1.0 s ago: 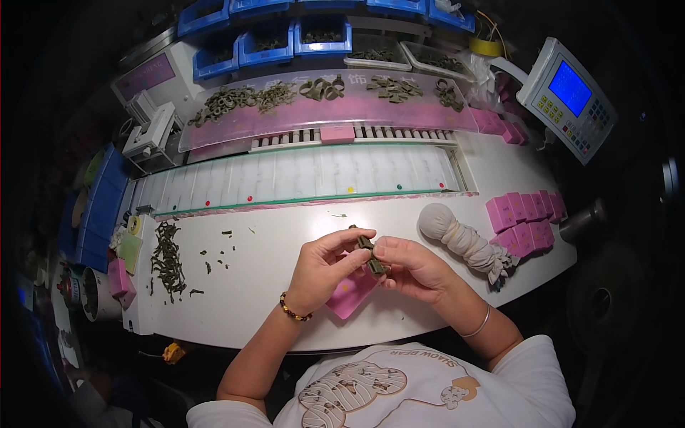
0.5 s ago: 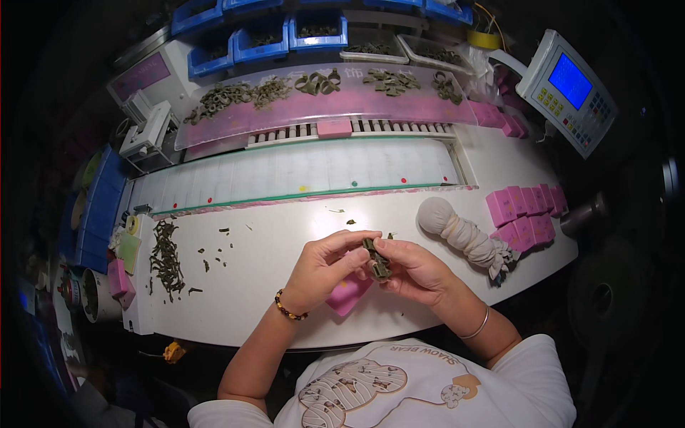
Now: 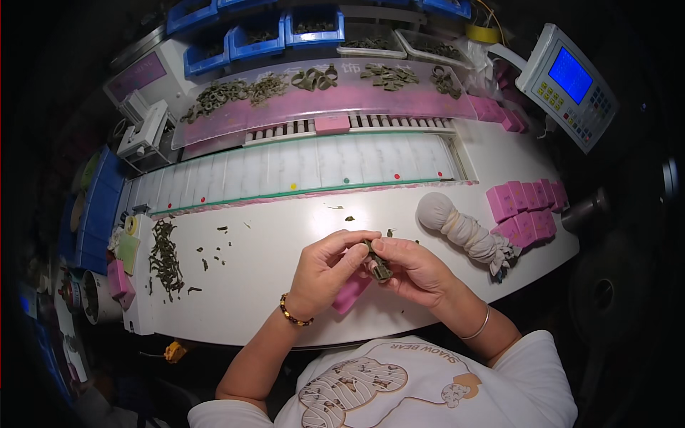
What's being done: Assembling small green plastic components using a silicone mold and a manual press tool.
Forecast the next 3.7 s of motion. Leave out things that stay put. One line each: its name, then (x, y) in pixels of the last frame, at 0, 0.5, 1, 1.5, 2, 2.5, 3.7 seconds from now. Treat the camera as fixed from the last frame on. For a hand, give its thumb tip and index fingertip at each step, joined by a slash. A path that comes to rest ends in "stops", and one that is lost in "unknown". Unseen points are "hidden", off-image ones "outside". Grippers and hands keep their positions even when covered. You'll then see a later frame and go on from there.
left hand: (364, 248)/(377, 235) (363, 248)/(375, 237) (347, 238)/(370, 231) (361, 251)/(373, 236) (355, 242)/(370, 233) (353, 241)/(373, 231) (365, 252)/(370, 230)

